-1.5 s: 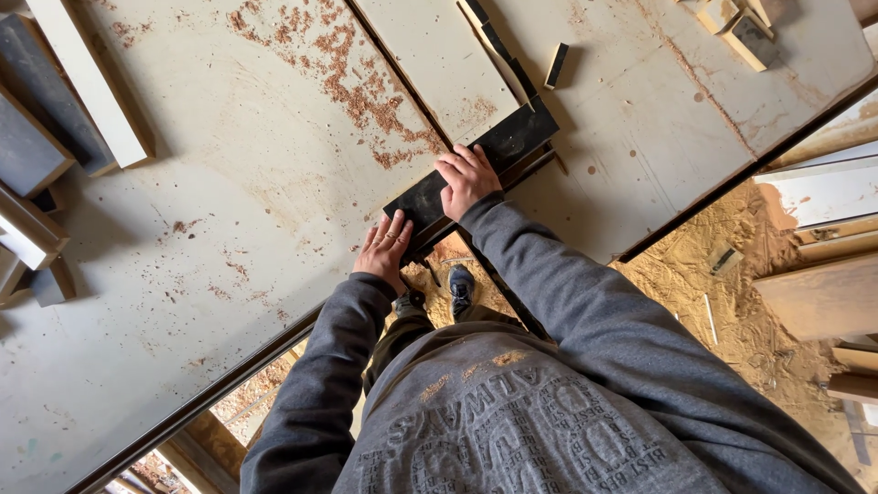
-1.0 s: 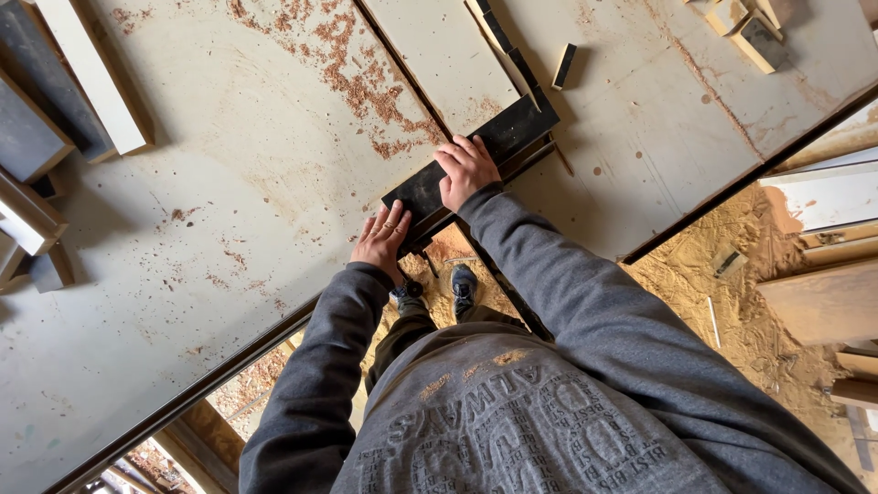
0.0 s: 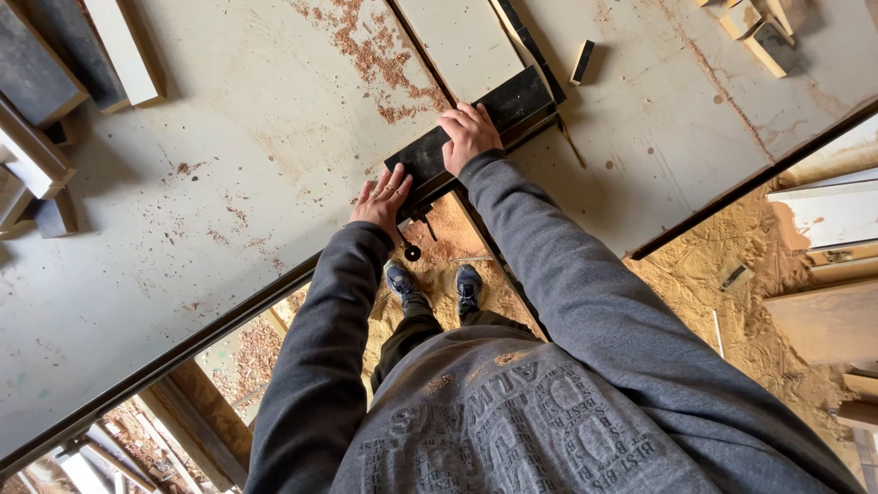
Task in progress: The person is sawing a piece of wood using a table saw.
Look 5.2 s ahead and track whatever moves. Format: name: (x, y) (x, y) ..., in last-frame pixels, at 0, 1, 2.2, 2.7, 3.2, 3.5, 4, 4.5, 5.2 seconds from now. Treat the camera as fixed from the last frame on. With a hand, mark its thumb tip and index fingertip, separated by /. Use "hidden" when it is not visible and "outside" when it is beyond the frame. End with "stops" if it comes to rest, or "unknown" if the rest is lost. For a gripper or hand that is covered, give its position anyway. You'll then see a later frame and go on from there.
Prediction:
black laminated wooden board: (471, 132) (466, 175) (583, 213) (756, 31) outside outside outside outside (440, 89)
sliding saw table with metal fence: (233, 165) (212, 170) (289, 145) stops
small black-faced wood offcut: (528, 44) (528, 44) (528, 44) (528, 44) outside outside outside hidden hidden
left hand: (387, 233)/(412, 174) (412, 219)/(392, 180) (484, 237)/(484, 227) (436, 232)/(432, 222) (383, 217)/(379, 211) (366, 209)/(361, 203) (357, 185)/(353, 180) (343, 186)/(340, 182) (397, 168)/(346, 101)
right hand: (455, 136)/(443, 121) (455, 176)/(441, 159) (586, 215)/(590, 206) (733, 38)/(751, 27) outside outside outside outside (433, 89)/(437, 93)

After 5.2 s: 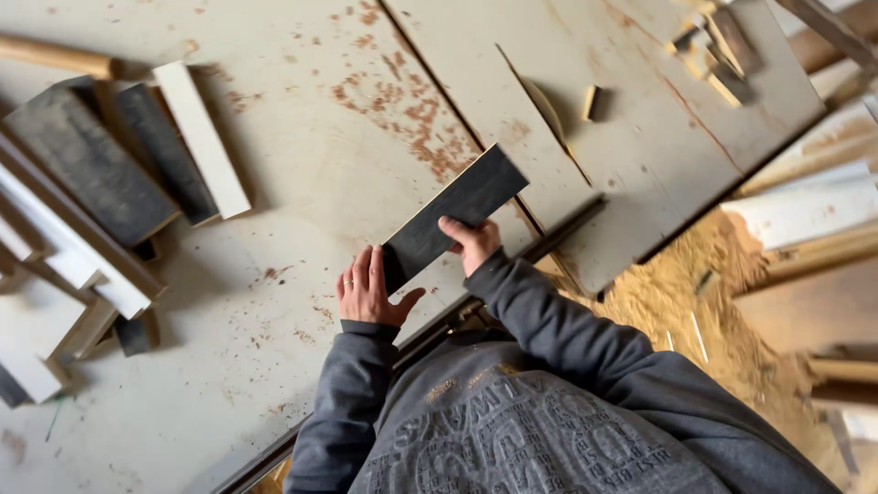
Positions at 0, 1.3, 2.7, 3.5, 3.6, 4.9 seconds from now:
black laminated wooden board: (451, 218) (554, 229) stops
sliding saw table with metal fence: (288, 247) (288, 247) (288, 247) (288, 247) (288, 247) (308, 273)
left hand: (421, 289)/(373, 245) (498, 268)/(496, 236) (515, 302)/(492, 250) (516, 304)/(500, 253) stops
right hand: (446, 220)/(447, 219) (515, 263)/(512, 238) (529, 243)/(524, 223) (536, 239)/(529, 220) stops

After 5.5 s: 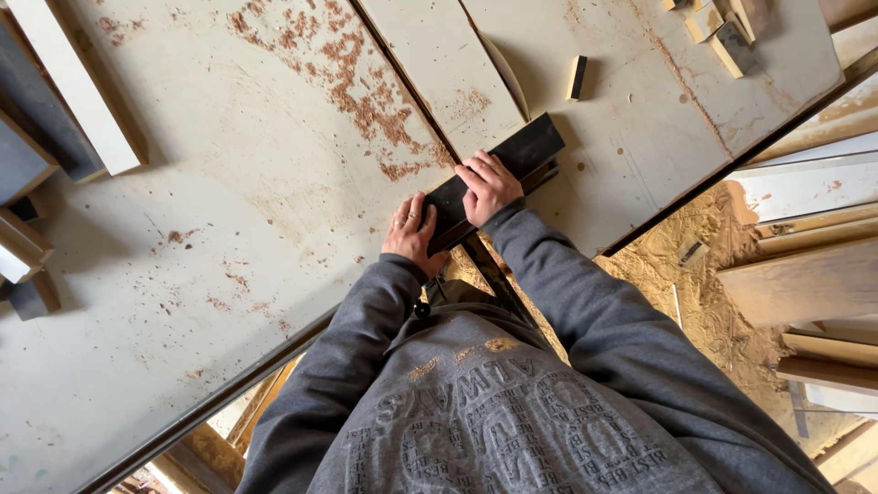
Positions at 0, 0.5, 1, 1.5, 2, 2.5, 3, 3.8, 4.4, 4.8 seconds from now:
black laminated wooden board: (487, 178) (483, 158) (485, 155) (485, 154) (484, 153) (479, 149) (463, 137) (466, 180) (477, 184) (485, 180)
sliding saw table with metal fence: (240, 213) (241, 202) (244, 203) (245, 202) (243, 201) (241, 198) (231, 183) (220, 210) (224, 215) (231, 216)
left hand: (442, 255)/(432, 204) (442, 234)/(428, 183) (443, 231)/(430, 181) (444, 232)/(430, 181) (443, 230)/(428, 180) (440, 227)/(425, 177) (427, 209)/(410, 162) (428, 251)/(416, 206) (434, 257)/(430, 209) (445, 252)/(437, 204)
right hand: (475, 185)/(461, 166) (471, 161)/(457, 145) (472, 159)/(458, 144) (473, 158)/(458, 144) (470, 157)/(458, 143) (468, 153)/(454, 139) (452, 136)/(440, 122) (460, 181)/(447, 164) (458, 193)/(447, 173) (463, 191)/(452, 171)

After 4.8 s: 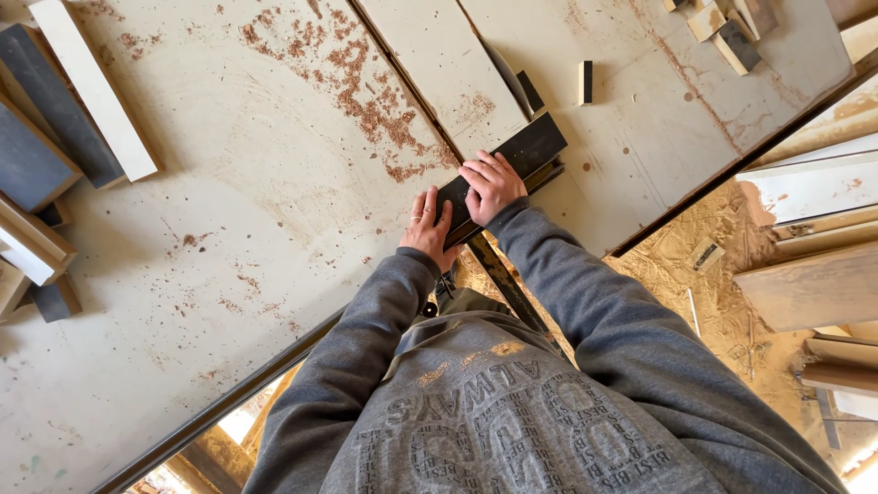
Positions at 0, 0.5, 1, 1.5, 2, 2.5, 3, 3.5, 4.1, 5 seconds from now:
black laminated wooden board: (495, 176) (499, 162) (490, 153) (477, 144) (465, 134) (479, 163) (492, 181) (494, 175) (499, 168) (499, 157)
sliding saw table with metal fence: (247, 217) (257, 208) (252, 201) (243, 197) (236, 191) (239, 206) (240, 218) (238, 218) (251, 214) (261, 211)
left hand: (457, 250)/(448, 201) (462, 235)/(451, 188) (457, 226)/(445, 179) (448, 215)/(434, 169) (436, 205)/(423, 160) (446, 232)/(436, 187) (448, 254)/(447, 204) (444, 249)/(449, 198) (453, 241)/(455, 192) (458, 228)/(456, 179)
right hand: (474, 187)/(463, 168) (481, 171)/(467, 154) (473, 160)/(459, 144) (462, 148)/(448, 135) (451, 139)/(437, 127) (465, 166)/(451, 153) (467, 192)/(459, 173) (467, 188)/(459, 169) (475, 179)/(465, 162) (475, 166)/(465, 150)

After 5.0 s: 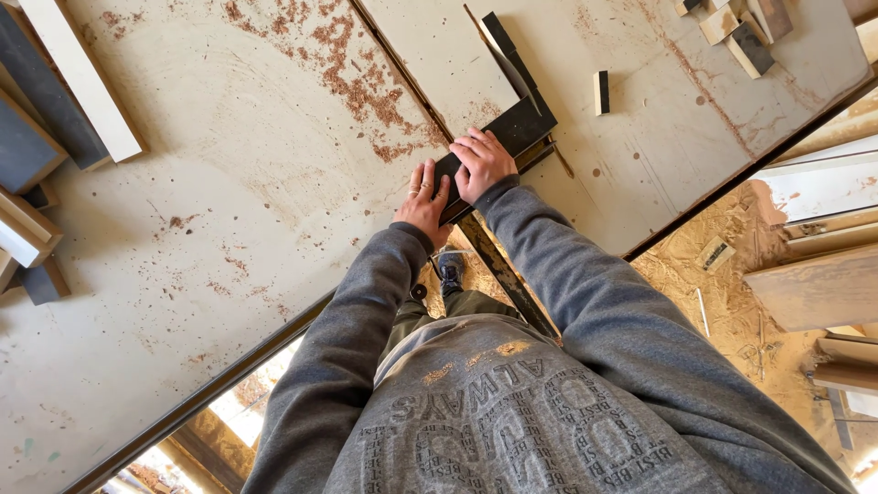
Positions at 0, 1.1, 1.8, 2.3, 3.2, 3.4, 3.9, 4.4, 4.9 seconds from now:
black laminated wooden board: (490, 154) (471, 144) (483, 181) (489, 177) (488, 170) (487, 167) (485, 158) (481, 153) (481, 148)
sliding saw table with metal fence: (237, 202) (227, 196) (224, 212) (222, 217) (225, 214) (225, 210) (225, 205) stops
left hand: (445, 226)/(445, 175) (432, 216)/(430, 165) (437, 252)/(438, 202) (436, 249)/(446, 201) (458, 240)/(449, 191) (458, 236)/(450, 187) (459, 227)/(450, 178) (455, 222)/(445, 173) (452, 218)/(443, 170)
right hand: (465, 163)/(455, 145) (450, 151)/(440, 136) (463, 190)/(452, 172) (460, 193)/(450, 174) (461, 182)/(449, 165) (461, 177)/(450, 160) (461, 168)/(449, 151) (458, 162)/(445, 147) (456, 161)/(444, 144)

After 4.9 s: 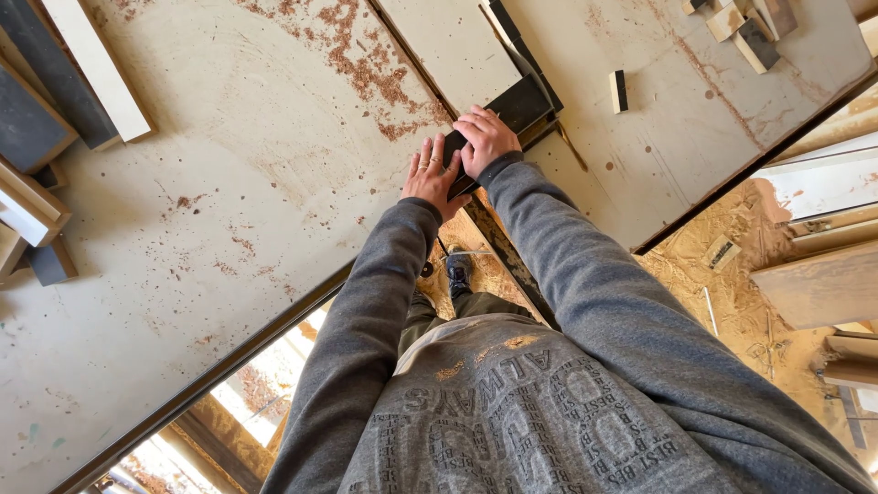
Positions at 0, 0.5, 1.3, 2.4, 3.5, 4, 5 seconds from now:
black laminated wooden board: (497, 126) (494, 144) (512, 165) (518, 149) (512, 141) (507, 136) (507, 160)
sliding saw table with metal fence: (241, 181) (239, 193) (243, 209) (247, 199) (251, 194) (249, 194) (235, 207)
left hand: (467, 199)/(458, 151) (466, 215)/(456, 167) (473, 242)/(472, 193) (485, 223)/(479, 176) (484, 209)/(479, 165) (479, 205)/(475, 163) (457, 215)/(462, 187)
right hand: (471, 140)/(459, 123) (471, 156)/(458, 140) (478, 183)/(469, 164) (482, 166)/(473, 151) (481, 152)/(470, 138) (474, 148)/(465, 135) (475, 172)/(467, 158)

